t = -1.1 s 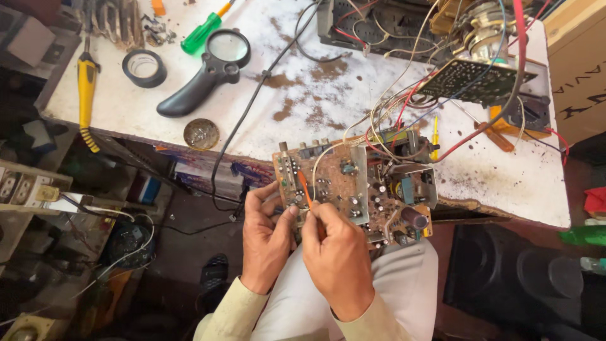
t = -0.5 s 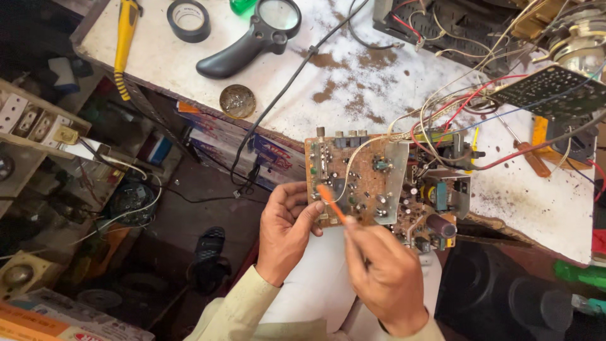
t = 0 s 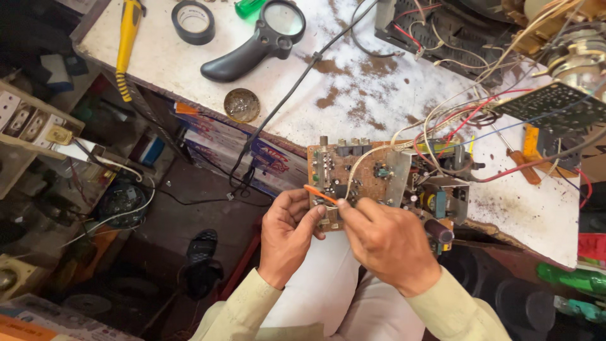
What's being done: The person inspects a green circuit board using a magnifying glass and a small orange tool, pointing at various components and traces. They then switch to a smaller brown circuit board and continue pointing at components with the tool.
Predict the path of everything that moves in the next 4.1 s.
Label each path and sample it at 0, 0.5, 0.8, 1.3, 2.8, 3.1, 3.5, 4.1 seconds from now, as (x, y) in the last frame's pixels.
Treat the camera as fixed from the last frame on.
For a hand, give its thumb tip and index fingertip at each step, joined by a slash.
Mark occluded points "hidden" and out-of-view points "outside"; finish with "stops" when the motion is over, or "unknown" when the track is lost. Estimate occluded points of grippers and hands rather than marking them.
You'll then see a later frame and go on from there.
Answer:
orange toothbrush: (335, 202) (368, 215) (362, 248) (315, 223) (331, 244) (430, 256) (359, 264) (339, 255)
left hand: (320, 208)/(315, 193) (325, 226)/(318, 196) (318, 231)/(319, 201) (312, 234)/(323, 220) (307, 225)/(319, 213) (308, 229)/(319, 216) (308, 227)/(319, 217) (308, 224)/(316, 213)
right hand: (347, 224)/(342, 203) (375, 226)/(375, 215) (364, 258)/(369, 252) (316, 251)/(319, 230) (337, 260)/(338, 251) (422, 276)/(425, 268) (364, 281)/(367, 274) (342, 267)/(343, 267)

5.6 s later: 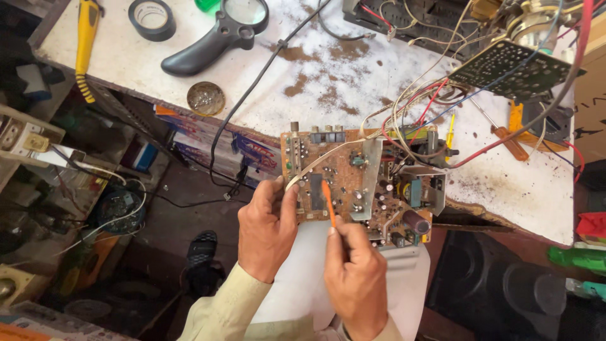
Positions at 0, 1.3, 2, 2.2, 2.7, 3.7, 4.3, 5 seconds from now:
orange toothbrush: (332, 216) (345, 222) (343, 221) (345, 232) (401, 256) (360, 194) (389, 252) (382, 273)
left hand: (295, 188)/(285, 185) (300, 193)/(283, 185) (297, 190)/(283, 181) (297, 191)/(281, 182) (296, 194)/(283, 184) (296, 189)/(283, 182) (297, 192)/(281, 184) (302, 190)/(281, 170)
right hand: (334, 232)/(335, 233) (345, 237)/(347, 232) (341, 238)/(344, 233) (345, 246)/(345, 246) (396, 273)/(412, 261) (361, 212)/(364, 201) (388, 267)/(396, 259) (381, 289)/(390, 272)

